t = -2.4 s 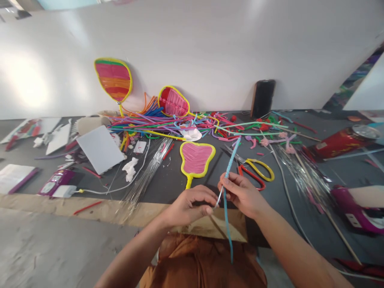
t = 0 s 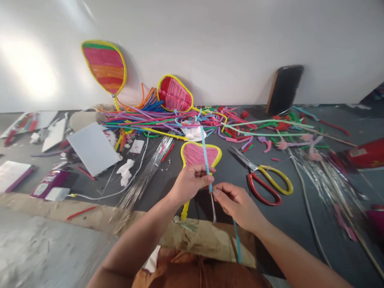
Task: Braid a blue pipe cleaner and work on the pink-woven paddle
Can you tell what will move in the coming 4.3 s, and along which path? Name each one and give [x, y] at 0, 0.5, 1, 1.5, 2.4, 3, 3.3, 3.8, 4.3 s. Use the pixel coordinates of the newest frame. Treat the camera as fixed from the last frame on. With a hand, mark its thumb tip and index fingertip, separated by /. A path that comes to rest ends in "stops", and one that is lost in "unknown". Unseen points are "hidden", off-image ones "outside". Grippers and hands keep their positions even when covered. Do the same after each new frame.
light blue pipe cleaner wrapped around wire: [208, 169] [207, 167] [209, 163] [209, 165] [211, 160] [205, 161] [205, 160] [205, 158] [206, 161]
left hand: [218, 178]/[216, 173] [215, 175]/[213, 170] [218, 175]/[215, 175] [218, 179]/[215, 175] [219, 180]/[220, 172] [215, 178]/[217, 168] [214, 176]/[218, 164] [219, 181]/[217, 172] [215, 179]/[219, 167]

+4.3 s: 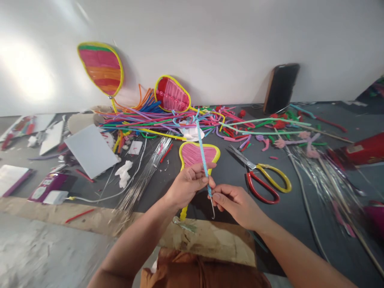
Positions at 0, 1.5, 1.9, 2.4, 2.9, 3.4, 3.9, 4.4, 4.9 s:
light blue pipe cleaner wrapped around wire: [204, 161] [205, 155] [203, 159] [206, 154] [203, 159] [205, 150] [203, 160] [202, 153] [199, 151]
left hand: [213, 179]/[217, 166] [220, 184]/[216, 172] [214, 178]/[215, 165] [219, 183]/[215, 170] [212, 178]/[213, 165] [219, 182]/[215, 173] [212, 177]/[215, 164] [216, 181]/[214, 168] [215, 179]/[206, 178]

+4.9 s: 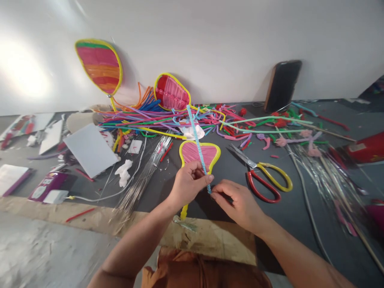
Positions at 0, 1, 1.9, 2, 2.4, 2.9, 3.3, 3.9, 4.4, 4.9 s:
light blue pipe cleaner wrapped around wire: [199, 150] [203, 161] [205, 155] [206, 155] [199, 149] [201, 150] [203, 153] [200, 143] [201, 156] [206, 144]
left hand: [216, 179]/[206, 177] [212, 177]/[213, 164] [215, 179]/[217, 166] [215, 178]/[216, 165] [210, 173]/[211, 161] [216, 178]/[214, 169] [216, 180]/[217, 167] [219, 181]/[216, 168] [212, 176]/[214, 163] [220, 181]/[217, 172]

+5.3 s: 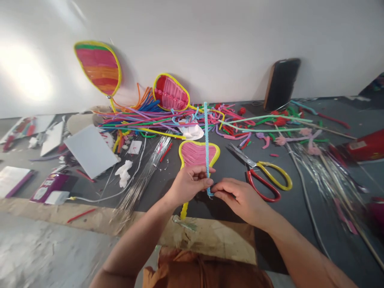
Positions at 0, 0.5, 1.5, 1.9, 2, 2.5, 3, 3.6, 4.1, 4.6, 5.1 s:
light blue pipe cleaner wrapped around wire: [207, 148] [174, 151] [178, 146] [180, 152] [176, 150] [183, 147] [171, 149] [182, 150] [191, 142] [192, 147] [190, 145]
left hand: [216, 181]/[215, 173] [207, 167]/[200, 167] [208, 175]/[202, 174] [209, 170]/[201, 169] [208, 168]/[199, 168] [213, 178]/[204, 175] [207, 172]/[202, 173] [208, 177]/[210, 178] [214, 178]/[207, 173] [220, 183]/[210, 178] [219, 179]/[209, 171]
right hand: [216, 192]/[212, 195] [216, 189]/[213, 191] [221, 183]/[217, 186] [218, 184]/[215, 190] [218, 186]/[215, 191] [220, 182]/[216, 185] [217, 185]/[217, 196] [214, 186]/[215, 195] [218, 186]/[214, 188] [217, 187]/[219, 197] [217, 183]/[214, 190]

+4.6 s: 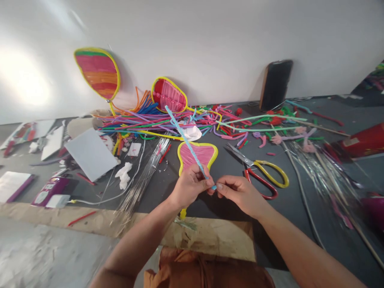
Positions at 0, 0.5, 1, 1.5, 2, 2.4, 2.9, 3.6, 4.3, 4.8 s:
light blue pipe cleaner wrapped around wire: [190, 147] [188, 146] [183, 147] [188, 144] [191, 150] [181, 145] [193, 143] [191, 153] [197, 150] [184, 152]
left hand: [218, 182]/[209, 177] [216, 179]/[208, 171] [211, 171]/[208, 175] [213, 176]/[209, 180] [212, 171]/[205, 177] [209, 168]/[202, 175] [210, 172]/[206, 177] [208, 166]/[202, 174] [215, 176]/[209, 181] [205, 166]/[199, 172]
right hand: [215, 186]/[218, 196] [215, 182]/[213, 189] [215, 183]/[217, 193] [212, 189]/[215, 197] [217, 181]/[211, 192] [213, 186]/[212, 184] [212, 186]/[210, 197] [211, 190]/[207, 183] [212, 184]/[214, 195] [217, 182]/[215, 179]

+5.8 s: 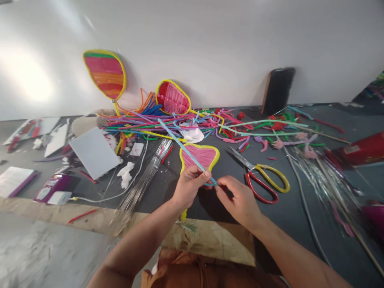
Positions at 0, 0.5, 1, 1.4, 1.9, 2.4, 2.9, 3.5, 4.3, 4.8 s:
light blue pipe cleaner wrapped around wire: [187, 152] [181, 156] [179, 164] [179, 164] [193, 165] [183, 155] [183, 149] [189, 152] [223, 175] [248, 165]
left hand: [212, 172]/[209, 177] [213, 172]/[211, 177] [214, 172]/[213, 179] [215, 174]/[214, 181] [210, 170]/[209, 179] [209, 170]/[206, 181] [214, 176]/[208, 188] [215, 172]/[210, 183] [224, 187]/[217, 204] [221, 186]/[222, 190]
right hand: [219, 186]/[216, 188] [222, 184]/[214, 182] [221, 183]/[216, 180] [219, 184]/[216, 182] [230, 173]/[224, 172] [215, 193]/[213, 184] [219, 186]/[215, 190] [216, 185]/[219, 191] [223, 178]/[216, 179] [245, 161]/[244, 166]

